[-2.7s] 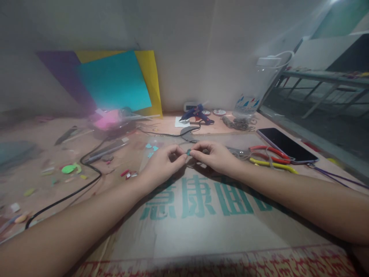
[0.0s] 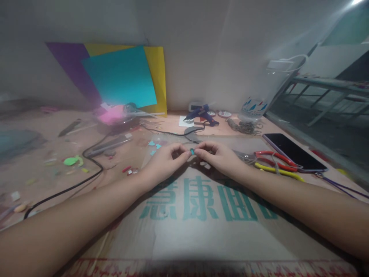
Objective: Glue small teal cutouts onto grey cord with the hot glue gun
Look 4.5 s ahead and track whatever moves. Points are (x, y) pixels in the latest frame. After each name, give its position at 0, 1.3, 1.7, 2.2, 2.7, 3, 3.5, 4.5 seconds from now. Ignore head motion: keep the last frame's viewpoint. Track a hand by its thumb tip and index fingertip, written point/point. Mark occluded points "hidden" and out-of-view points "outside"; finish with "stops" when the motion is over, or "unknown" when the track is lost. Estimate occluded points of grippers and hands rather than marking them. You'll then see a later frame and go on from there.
small teal cutout: (192, 152) (192, 152) (190, 148) (191, 149) (192, 150) (191, 152) (185, 146) (184, 145)
long grey cord: (276, 165) (276, 165) (276, 165) (276, 165) (276, 165) (276, 165) (242, 170) (237, 176)
left hand: (190, 153)/(187, 159) (193, 154)/(189, 161) (189, 149)/(186, 156) (189, 150)/(186, 156) (193, 153)/(191, 152) (191, 153)/(187, 160) (188, 148)/(185, 155) (187, 145)/(182, 151)
right hand: (194, 151)/(195, 154) (195, 152)/(193, 155) (194, 155)/(194, 157) (195, 149)/(193, 152) (195, 153)/(194, 157) (198, 148)/(195, 149) (232, 159)/(225, 153) (214, 149)/(205, 136)

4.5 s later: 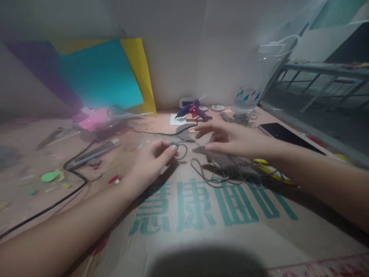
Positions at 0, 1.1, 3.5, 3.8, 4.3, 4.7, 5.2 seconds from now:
small teal cutout: (174, 146) (174, 145) (173, 143) (173, 142) (170, 139) (176, 144) hidden
scissors with red and yellow handles: (259, 164) hidden (249, 133) (225, 132) (225, 136) (223, 138) (220, 141)

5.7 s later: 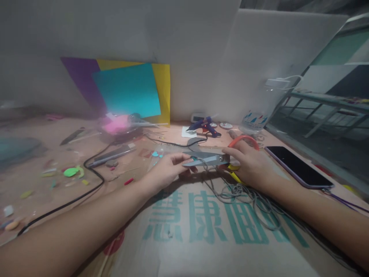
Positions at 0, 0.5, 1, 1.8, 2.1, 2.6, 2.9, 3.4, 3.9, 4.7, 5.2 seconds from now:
small teal cutout: hidden hidden hidden (197, 165) (199, 166) (199, 169) (200, 169) (199, 171) (198, 172) (200, 170) (201, 173)
left hand: (197, 163)/(194, 169) (197, 168)/(195, 172) (197, 162)/(194, 168) (197, 164)/(194, 173) (198, 167)/(196, 176) (199, 168)/(196, 177) (198, 170)/(198, 166) (198, 171)/(195, 175) (195, 170)/(195, 173) (196, 169)/(196, 172) (198, 171)/(197, 175)

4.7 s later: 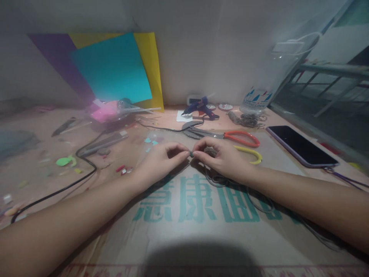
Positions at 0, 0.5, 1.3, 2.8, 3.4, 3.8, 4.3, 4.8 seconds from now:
left hand: (188, 153)/(189, 156) (189, 155)/(190, 160) (189, 154)/(189, 160) (185, 146)/(186, 156) (188, 150)/(185, 157) (187, 147)/(185, 156) (190, 153)/(189, 160) (190, 154)/(188, 162)

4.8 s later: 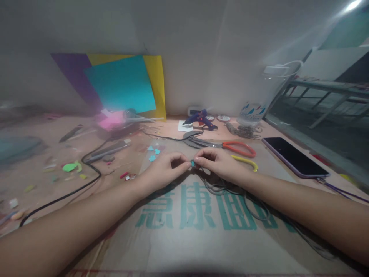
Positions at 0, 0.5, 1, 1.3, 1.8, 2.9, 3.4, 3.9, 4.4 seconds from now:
dark blue hot glue gun: (199, 119) (199, 119) (199, 119) (199, 119) (199, 119) (199, 119) (199, 119) (199, 116) (217, 128)
left hand: (191, 163)/(189, 170) (190, 163)/(192, 161) (188, 158)/(187, 160) (189, 161)/(188, 162) (190, 163)/(190, 168) (188, 160)/(188, 164) (186, 157)/(188, 161) stops
right hand: (193, 159)/(195, 164) (193, 161)/(195, 166) (193, 163)/(192, 163) (193, 161)/(193, 163) (194, 163)/(193, 165) (195, 161)/(194, 163) (215, 130)/(216, 123) (201, 124)/(201, 122) (211, 138)/(207, 140)

